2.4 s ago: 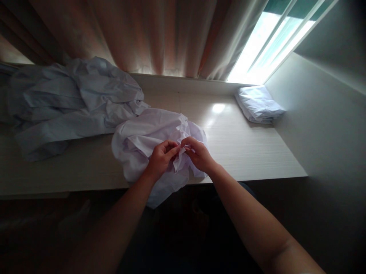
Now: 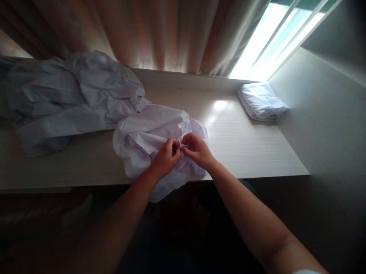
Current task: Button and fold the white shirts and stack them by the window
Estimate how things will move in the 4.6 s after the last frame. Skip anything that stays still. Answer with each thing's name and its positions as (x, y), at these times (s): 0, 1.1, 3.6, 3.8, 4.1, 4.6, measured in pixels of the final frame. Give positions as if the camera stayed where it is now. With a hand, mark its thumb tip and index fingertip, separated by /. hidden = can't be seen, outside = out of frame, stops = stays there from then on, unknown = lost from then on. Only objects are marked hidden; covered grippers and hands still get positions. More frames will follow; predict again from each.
white long-sleeved shirt: (160, 145) (163, 146) (175, 166) (178, 168) (187, 179) (212, 212)
left hand: (182, 150)/(179, 148) (180, 145)/(178, 149) (158, 139)/(155, 128) (154, 152)/(154, 147) (160, 176)/(153, 179) (189, 209)/(186, 194)
right hand: (182, 149)/(184, 145) (190, 142)/(196, 140) (198, 135)/(202, 130) (206, 141)/(207, 138) (213, 165)/(217, 163) (217, 183)/(216, 186)

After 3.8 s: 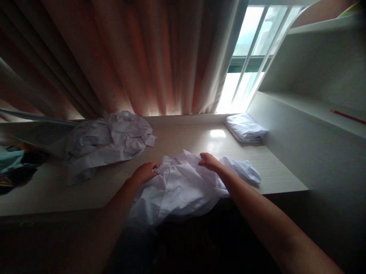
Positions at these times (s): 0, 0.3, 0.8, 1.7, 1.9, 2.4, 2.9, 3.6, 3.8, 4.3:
white long-sleeved shirt: (178, 189) (185, 198) (206, 226) (227, 234) (211, 237) (199, 244) (188, 251) (194, 226) (194, 226) (184, 232)
left hand: (159, 175)/(159, 171) (162, 195)/(157, 198) (185, 223)/(184, 211) (177, 229)/(175, 226) (140, 186)/(138, 187) (145, 148)/(148, 146) (140, 184)/(131, 174) (144, 176)/(148, 173) (143, 171)/(148, 170) (133, 181)/(136, 158)
right hand: (200, 163)/(201, 161) (208, 185)/(211, 182) (206, 196)/(206, 199) (253, 167)/(251, 170) (257, 160)/(251, 161) (234, 196)/(203, 134) (197, 198)/(189, 187) (208, 159)/(219, 150) (212, 164)/(210, 137) (209, 195)/(214, 189)

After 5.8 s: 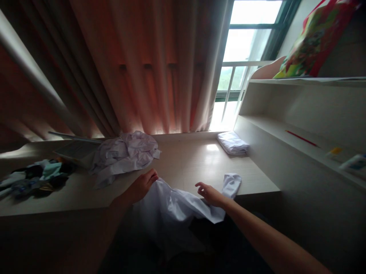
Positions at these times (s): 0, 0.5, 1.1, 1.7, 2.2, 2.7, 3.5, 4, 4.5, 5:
white long-sleeved shirt: (176, 213) (175, 218) (171, 213) (176, 198) (169, 191) (176, 191) (181, 187) (186, 187) (187, 163) (186, 175)
left hand: (159, 176)/(156, 182) (153, 184)/(150, 190) (144, 182)/(137, 187) (140, 175)/(139, 178) (124, 158)/(116, 168) (140, 168)/(131, 174) (128, 168)/(123, 171) (133, 170)/(131, 172) unknown
right hand: (200, 194)/(195, 188) (178, 201)/(182, 205) (189, 195)/(190, 194) (204, 165)/(201, 168) (204, 153)/(205, 156) (215, 152)/(216, 156) (226, 150)/(230, 151) (235, 161)/(236, 160) (212, 121)/(215, 122) (202, 138)/(203, 139)

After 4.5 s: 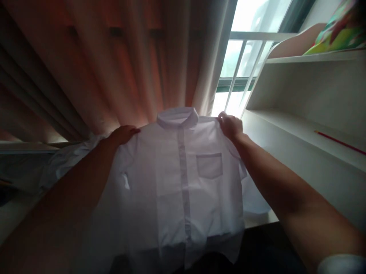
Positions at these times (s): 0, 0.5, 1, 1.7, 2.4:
right hand: (219, 120)/(222, 120) (200, 140)/(202, 141) (192, 143)/(192, 139) (181, 147)/(181, 146) (180, 149)/(181, 144)

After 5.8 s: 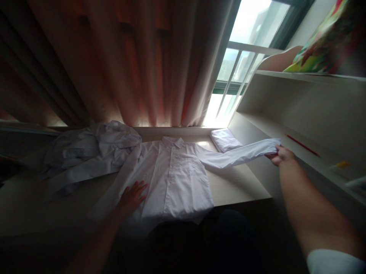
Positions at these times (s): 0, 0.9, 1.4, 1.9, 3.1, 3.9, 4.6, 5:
white long-sleeved shirt: (170, 181) (171, 182) (171, 183) (171, 183) (179, 178) (180, 177) (182, 176) (184, 177)
left hand: (144, 196)/(147, 186) (145, 182)/(148, 178) (135, 183)/(138, 181) (148, 191)/(150, 189) (215, 151)/(211, 149) (216, 146)/(215, 145) (219, 142)/(218, 141) (217, 144)/(217, 144)

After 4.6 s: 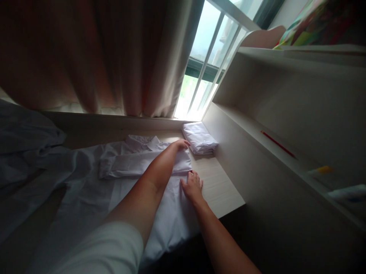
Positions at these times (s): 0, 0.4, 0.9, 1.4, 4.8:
white long-sleeved shirt: (140, 190) (144, 191) (137, 200) (140, 200) (147, 212)
left hand: (192, 140)/(191, 139) (189, 143)/(189, 143) (123, 159)/(116, 154) (110, 155)/(108, 153) unknown
right hand: (183, 179)/(188, 172) (189, 175)/(192, 170) (176, 178)/(182, 169) (175, 180)/(181, 170) unknown

